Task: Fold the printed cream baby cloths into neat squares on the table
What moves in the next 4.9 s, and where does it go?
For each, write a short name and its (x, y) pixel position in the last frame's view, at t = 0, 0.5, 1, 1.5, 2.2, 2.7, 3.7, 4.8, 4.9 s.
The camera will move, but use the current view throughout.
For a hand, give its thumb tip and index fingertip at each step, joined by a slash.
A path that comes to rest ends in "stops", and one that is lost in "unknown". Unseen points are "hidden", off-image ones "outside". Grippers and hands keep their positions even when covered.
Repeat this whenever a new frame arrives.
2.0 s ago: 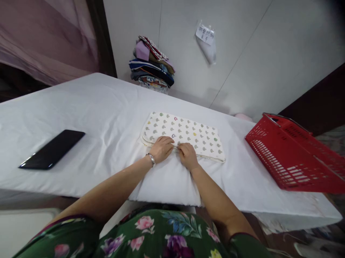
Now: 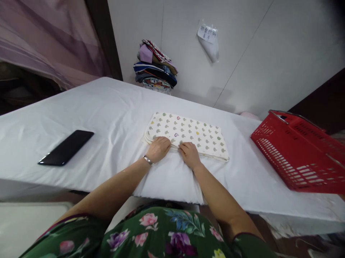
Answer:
left hand: (170, 145)/(171, 147) (170, 145)/(173, 147) (172, 146)/(173, 150) (172, 147)/(174, 149) (159, 144)/(163, 144) (152, 145)/(156, 145) (154, 145)/(158, 145) (149, 144)/(155, 143) (149, 145)/(154, 144)
right hand: (180, 149)/(178, 146) (181, 147)/(179, 146) (181, 146)/(178, 146) (177, 150)/(176, 145) (178, 147)/(178, 147) (176, 149)/(176, 148) (165, 147)/(163, 141) (158, 147)/(158, 147) (157, 147)/(157, 147)

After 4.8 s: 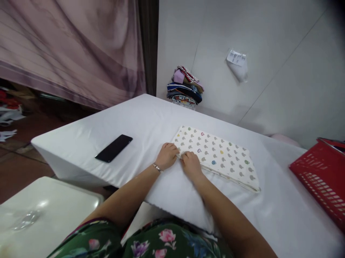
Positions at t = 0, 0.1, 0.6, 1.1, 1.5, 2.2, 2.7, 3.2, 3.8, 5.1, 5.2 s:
cream mushroom-print baby cloth: (212, 154) (212, 153) (212, 152) (212, 153) (211, 152) (208, 148) stops
left hand: (175, 155)/(180, 155) (175, 156)/(179, 156) (174, 138)/(176, 138) (183, 127)/(180, 130) (183, 126)/(180, 126) (188, 143)/(188, 137) (188, 148)/(188, 140) (189, 148)/(189, 140) (189, 148)/(188, 140) (187, 151)/(187, 143) (187, 151)/(187, 143)
right hand: (183, 159)/(182, 159) (182, 159)/(181, 159) (182, 159)/(179, 154) (180, 160)/(178, 155) (181, 161)/(177, 155) (180, 157)/(177, 154) (207, 169)/(203, 166) (258, 180)/(258, 184) (252, 176)/(258, 182) (248, 163)/(248, 167) (247, 159)/(248, 163)

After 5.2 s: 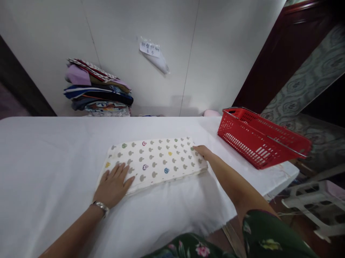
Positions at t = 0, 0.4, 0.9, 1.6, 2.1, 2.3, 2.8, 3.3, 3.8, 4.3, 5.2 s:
left hand: (131, 179)/(128, 167) (131, 177)/(129, 167) (133, 153)/(126, 146) (147, 151)/(141, 144) (145, 150)/(138, 144) (136, 158)/(129, 149) (130, 176)/(126, 166) (117, 181)/(117, 174) (94, 201)/(99, 201) (100, 200)/(100, 199) (105, 197)/(107, 198)
right hand: (193, 148)/(195, 149) (194, 150)/(197, 144) (178, 146)/(181, 140) unknown

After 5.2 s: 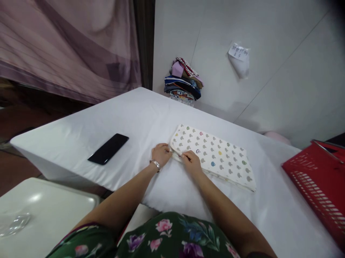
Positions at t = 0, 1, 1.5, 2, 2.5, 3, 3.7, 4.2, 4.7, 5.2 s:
cream mushroom-print baby cloth: (210, 153) (210, 153) (210, 153) (207, 151) (207, 149) (207, 150) (198, 146) stops
left hand: (170, 152)/(170, 153) (171, 149)/(170, 152) (171, 151)/(170, 152) (173, 152)/(174, 151) (169, 151)/(168, 147) (170, 149)/(169, 147) (164, 135)/(159, 132) (217, 161)/(214, 156) (230, 177)/(229, 175) (227, 171)/(229, 174)
right hand: (183, 156)/(180, 158) (179, 163)/(176, 159) (178, 151)/(176, 144) (179, 127)/(180, 131) (182, 131)/(181, 134) (243, 168)/(243, 164) (235, 173)/(236, 174) (241, 171)/(240, 171) (239, 163)/(236, 162) (238, 158)/(241, 150)

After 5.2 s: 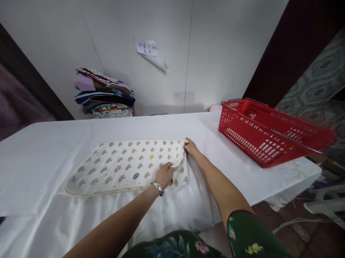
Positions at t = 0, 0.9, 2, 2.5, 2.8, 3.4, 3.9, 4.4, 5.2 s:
cream mushroom-print baby cloth: (131, 164) (134, 164) (137, 165) (141, 166) (143, 166) (137, 167) (123, 170) (108, 168) (107, 171)
left hand: (171, 169)/(175, 170) (184, 187)/(183, 171) (111, 170)/(105, 163) (121, 151)/(116, 144) (117, 151)/(112, 145) (109, 170)/(108, 162) (131, 161)/(140, 159) (69, 164)/(99, 161) (76, 179)/(85, 172)
right hand: (184, 147)/(185, 138) (185, 145)/(188, 141) (162, 186)/(164, 172) (163, 152)/(167, 144) (167, 152)/(170, 144) (181, 167)/(183, 167) (157, 154)/(161, 149) (82, 176)/(92, 165) (96, 179)/(101, 167)

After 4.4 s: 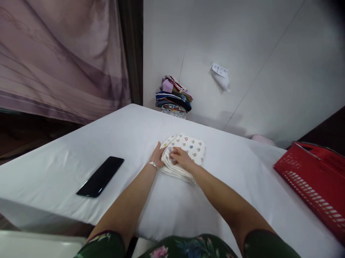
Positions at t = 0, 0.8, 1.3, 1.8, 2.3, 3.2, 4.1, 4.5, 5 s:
left hand: (163, 140)/(176, 146) (161, 152)/(163, 150) (160, 154)/(157, 155) (161, 155)/(157, 157) (158, 164)/(155, 160) (153, 160)/(150, 161) (159, 157)/(155, 154) (158, 159)/(155, 156) (162, 153)/(158, 150)
right hand: (170, 152)/(171, 147) (173, 159)/(174, 151) (175, 159)/(176, 152) (175, 172)/(174, 163) (184, 175)/(181, 171) (190, 177)/(188, 175) (192, 181)/(190, 174) (192, 181)/(190, 174) (193, 175)/(191, 172)

